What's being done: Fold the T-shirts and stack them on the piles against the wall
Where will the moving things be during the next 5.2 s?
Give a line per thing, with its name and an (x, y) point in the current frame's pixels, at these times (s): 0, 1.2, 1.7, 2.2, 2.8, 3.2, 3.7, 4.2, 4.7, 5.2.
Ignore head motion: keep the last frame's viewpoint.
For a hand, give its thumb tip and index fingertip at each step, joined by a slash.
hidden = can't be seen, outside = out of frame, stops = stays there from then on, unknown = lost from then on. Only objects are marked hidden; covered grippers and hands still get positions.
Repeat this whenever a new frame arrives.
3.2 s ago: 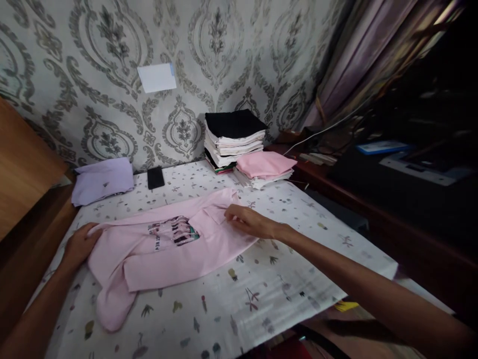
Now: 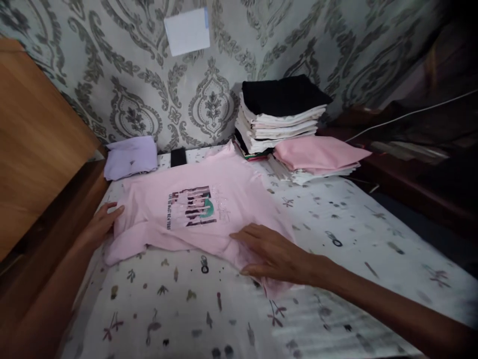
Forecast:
light pink printed T-shirt: (194, 211) (197, 226) (195, 222) (195, 222) (195, 222) (195, 222) (195, 222) (195, 222) (196, 220) (197, 219)
left hand: (124, 205)/(119, 204) (102, 243)/(108, 241) (133, 201)/(131, 195) (128, 180)/(129, 180) (157, 202)/(153, 191) (107, 236)/(101, 224) (74, 329)/(89, 307) unknown

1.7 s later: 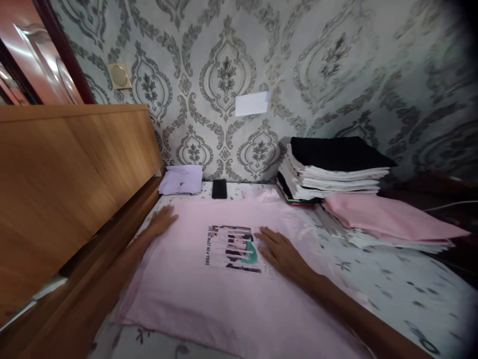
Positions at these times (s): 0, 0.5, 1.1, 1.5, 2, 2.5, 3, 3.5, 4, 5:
light pink printed T-shirt: (233, 254) (233, 254) (233, 254) (233, 254) (233, 254) (233, 254) (232, 251) (232, 251) (240, 250) (247, 260)
left hand: (179, 216)/(176, 210) (177, 197)/(176, 197) (198, 222)/(196, 212) (155, 240)/(151, 229) (122, 314)/(133, 300) unknown
right hand: (260, 247)/(253, 236) (255, 207)/(252, 203) (254, 214)/(252, 208) (268, 258)/(262, 245) outside (373, 352)/(351, 323) (400, 318)/(374, 292) (386, 310)/(382, 312) (408, 344)/(391, 324) outside

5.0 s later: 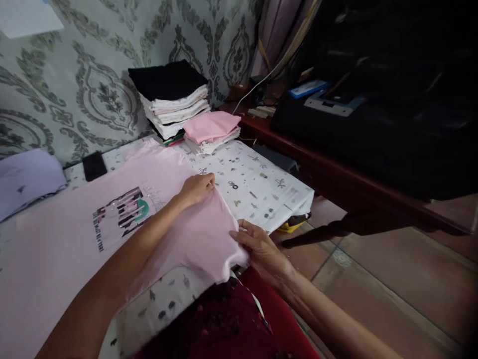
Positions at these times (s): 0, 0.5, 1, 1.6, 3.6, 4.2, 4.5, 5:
light pink printed T-shirt: (123, 219) (121, 221) (113, 223) (135, 219) (116, 231) (118, 229) (120, 226) (132, 228)
left hand: (210, 184)/(214, 187) (214, 216)/(218, 200) (200, 253)/(211, 252) (136, 145)/(136, 143) unknown
right hand: (229, 233)/(230, 232) (246, 263)/(260, 276) (181, 195)/(180, 200) (173, 160)/(170, 162) (176, 171)/(169, 171) (189, 189)/(180, 189) (177, 175)/(175, 176) (175, 169)/(172, 164)

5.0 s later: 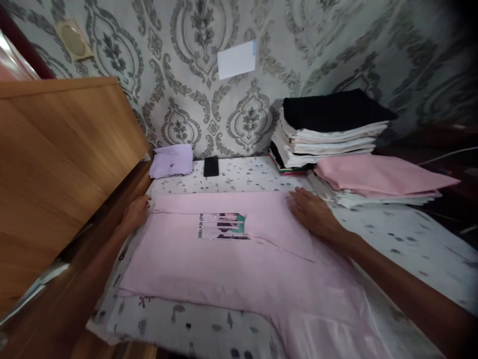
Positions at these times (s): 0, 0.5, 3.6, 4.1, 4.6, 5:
light pink printed T-shirt: (223, 232) (221, 233) (232, 236) (222, 224) (229, 224) (238, 227)
left hand: (146, 203)/(153, 200) (167, 205)/(167, 201) unknown
right hand: (292, 203)/(287, 195) (274, 245)/(268, 253) (383, 310)/(366, 313) (329, 214)/(324, 219) (364, 265)/(356, 264) (380, 273)/(368, 267)

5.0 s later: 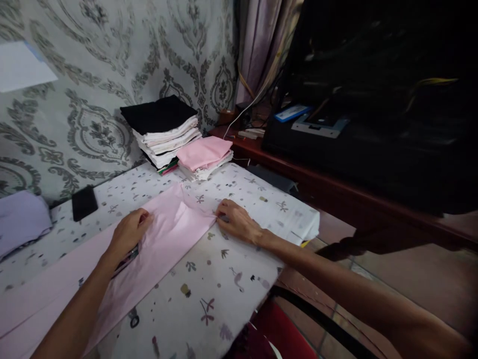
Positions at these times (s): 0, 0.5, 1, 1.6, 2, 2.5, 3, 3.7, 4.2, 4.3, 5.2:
left hand: (152, 215)/(148, 221) (155, 209)/(149, 213) (196, 210)/(201, 209) (207, 214)/(209, 213) (169, 199)/(170, 195) (159, 195)/(157, 199) (158, 198)/(157, 201) (149, 203)/(146, 210) (130, 227)/(134, 219) (118, 235)/(123, 225) outside
right hand: (222, 218)/(217, 219) (227, 216)/(219, 219) (221, 218)/(217, 218) (222, 218)/(214, 219) (222, 217)/(215, 221) (223, 218)/(216, 222) (221, 219)/(216, 217) (209, 218)/(205, 216) (156, 228)/(152, 215) (158, 229)/(152, 217) (137, 223)/(135, 221)

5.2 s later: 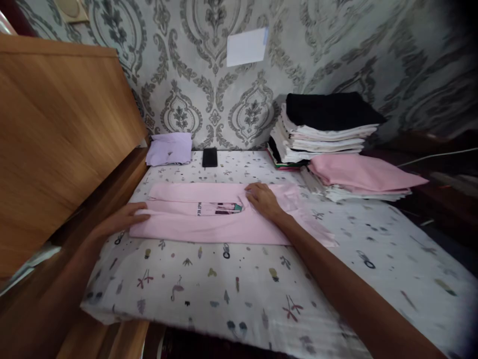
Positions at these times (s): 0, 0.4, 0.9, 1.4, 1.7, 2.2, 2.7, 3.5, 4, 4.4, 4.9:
left hand: (150, 216)/(146, 216) (151, 211)/(142, 216) (148, 209)/(144, 214) (191, 199)/(192, 198) (245, 191)/(244, 190) (240, 193)/(242, 191) (187, 218)/(187, 203) (153, 183)/(157, 180) (156, 183)/(155, 184) stops
right hand: (248, 194)/(245, 191) (250, 192)/(248, 194) (255, 187)/(251, 188) (280, 190)/(281, 185) (280, 190)/(279, 190) (282, 188)/(283, 181) (244, 204)/(240, 195) (174, 198)/(178, 189) (175, 196)/(178, 188) (140, 217)/(145, 213) (138, 228)/(135, 226)

